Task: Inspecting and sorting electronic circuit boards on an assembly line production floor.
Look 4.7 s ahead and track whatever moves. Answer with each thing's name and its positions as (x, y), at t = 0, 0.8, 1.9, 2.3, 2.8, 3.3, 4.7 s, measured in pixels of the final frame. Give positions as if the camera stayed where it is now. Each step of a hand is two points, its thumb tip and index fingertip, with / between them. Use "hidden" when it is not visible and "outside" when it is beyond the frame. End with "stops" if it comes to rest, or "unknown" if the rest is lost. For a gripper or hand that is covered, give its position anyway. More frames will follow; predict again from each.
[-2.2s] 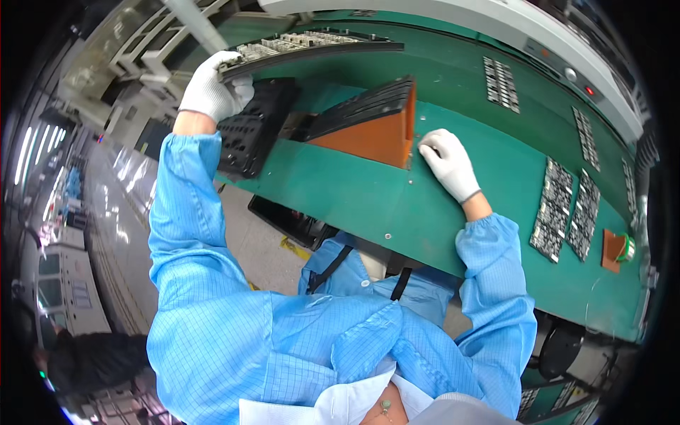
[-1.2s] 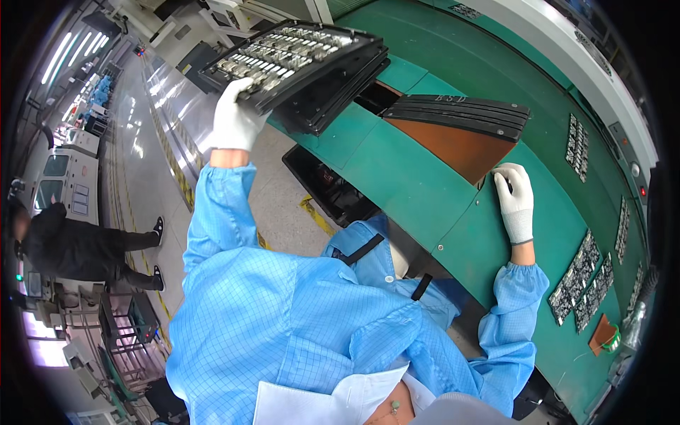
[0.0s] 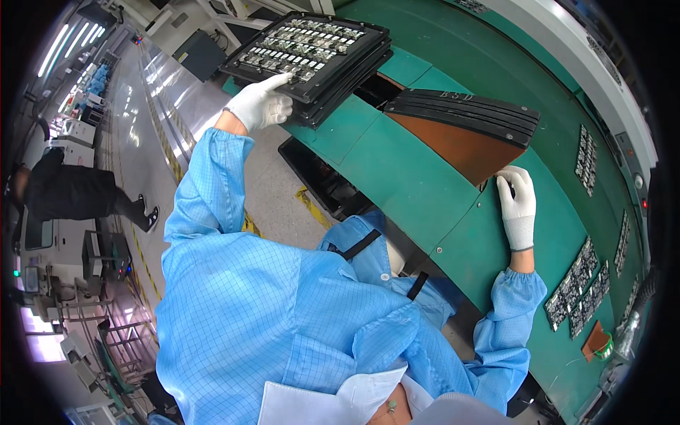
black carrier tray: (305, 54) (295, 58) (287, 53) (297, 49) (302, 50) (323, 42) (323, 42)
left hand: (289, 73)/(293, 90) (318, 115)/(299, 87) (225, 70)/(217, 66) (244, 62)/(229, 60) (249, 43)/(246, 43) (227, 50)/(226, 41) (296, 16)/(301, 7)
right hand: (501, 180)/(502, 177) (503, 181)/(504, 178) (502, 183)/(503, 179) (502, 181)/(506, 181) (502, 181)/(506, 182) (480, 169)/(482, 169) (509, 186)/(513, 177)

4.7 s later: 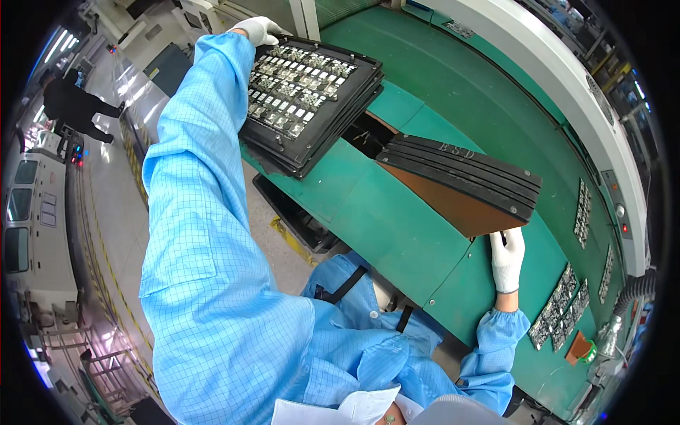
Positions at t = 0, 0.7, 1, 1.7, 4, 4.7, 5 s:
left hand: (274, 40)/(280, 29) (303, 46)/(313, 37) (308, 43)/(314, 38) (354, 55)/(356, 47) unknown
right hand: (493, 229)/(497, 219) (494, 229)/(497, 221) (493, 229)/(496, 220) (490, 228)/(493, 218) (475, 211)/(469, 207) (476, 215)/(470, 213) (476, 215)/(474, 215)

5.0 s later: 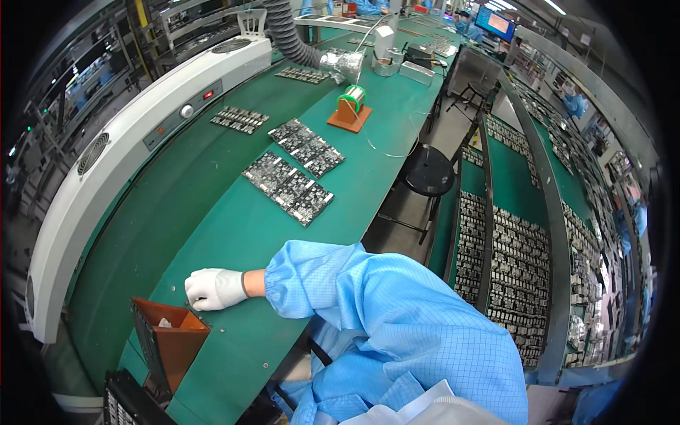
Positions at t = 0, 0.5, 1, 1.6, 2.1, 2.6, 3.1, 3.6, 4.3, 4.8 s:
black circuit board panel: (117, 412) (120, 418) (124, 423) outside outside (116, 416) (108, 354) (109, 349) (109, 337) (104, 330)
left hand: outside outside outside outside outside outside (99, 389)/(95, 379) (90, 378)/(84, 366) (89, 362)/(85, 345) (89, 350)/(79, 328)
right hand: (198, 308)/(201, 306) (198, 306)/(199, 305) (145, 386)/(141, 380) outside (149, 424)/outside (109, 398)/(93, 386) (185, 95)/(147, 105) (148, 116)/(123, 131) (88, 282)/(81, 269) (75, 314)/(78, 298)

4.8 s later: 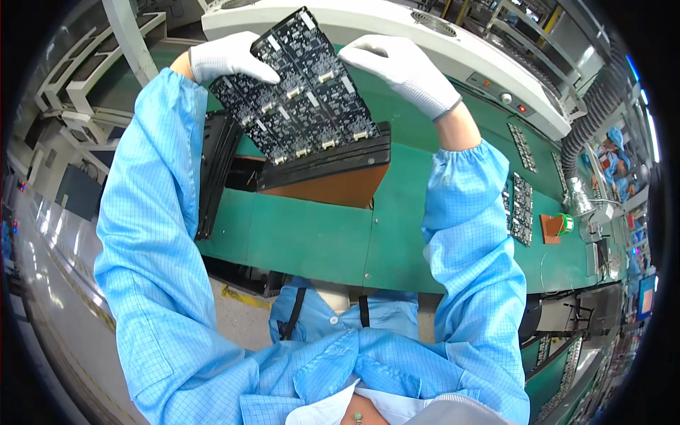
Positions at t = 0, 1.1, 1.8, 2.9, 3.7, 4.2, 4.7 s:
black circuit board panel: (295, 93) (311, 102) (352, 79) (194, 75) (283, 110) (314, 176) (332, 172)
left hand: (274, 82)/(282, 64) (230, 135)/(256, 70) (240, 172)/(247, 148) (165, 86)/(165, 58) (257, 94)/(260, 79) (278, 204)/(284, 174) (283, 185)/(273, 154)
right hand: (347, 60)/(347, 58) (325, 46)/(339, 51) (402, 50)/(399, 49) (442, 110)/(439, 93) (539, 115)/(508, 93) (538, 114)/(510, 93) (519, 135)/(513, 103)

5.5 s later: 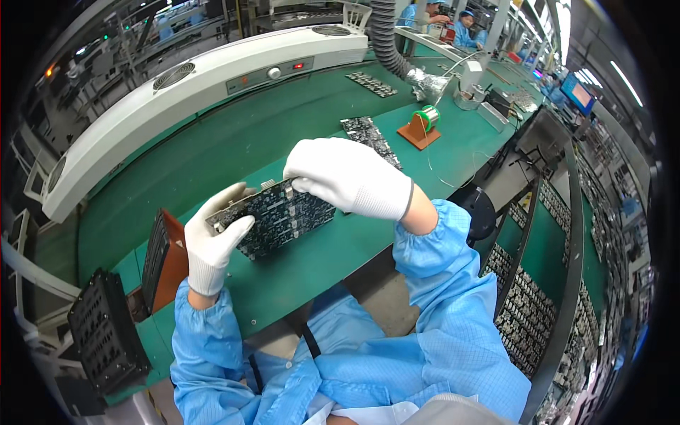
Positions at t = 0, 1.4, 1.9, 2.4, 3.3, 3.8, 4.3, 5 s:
black circuit board panel: (276, 218) (232, 201) (209, 242) (248, 236) (266, 223) (273, 216) (290, 218) hidden
black circuit board panel: hidden (372, 133) (232, 149) (239, 137) (447, 152) (491, 151) (509, 125) (472, 130)
left hand: (254, 221)/(242, 188) (217, 187)/(210, 180) (183, 232)/(180, 224) (219, 225)/(220, 217) (233, 205)/(238, 195) (248, 201)/(240, 196) (250, 210)/(243, 203) unknown
right hand: (298, 187)/(295, 176) (413, 92)/(408, 93) (248, 148)/(250, 144) (259, 131)/(256, 128) (471, 183)/(467, 174) (498, 162)/(494, 156) (513, 126)/(512, 125) (466, 142)/(472, 143)

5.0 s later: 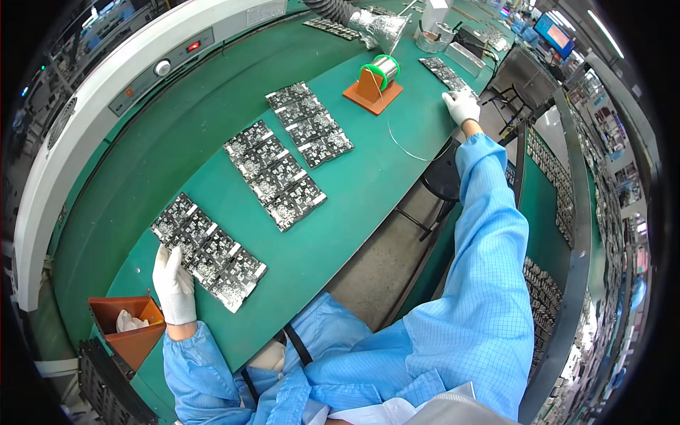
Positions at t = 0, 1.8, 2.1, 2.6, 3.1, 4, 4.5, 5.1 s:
black circuit board panel: hidden (467, 93) (492, 106) (445, 82) stops
right hand: (442, 94)/(450, 94) (515, 128)/(502, 120) (522, 115)/(520, 115) (474, 90)/(470, 93) (451, 57)/(451, 54) (463, 219)/(473, 217) (510, 243)/(513, 240) (507, 234)/(515, 223)

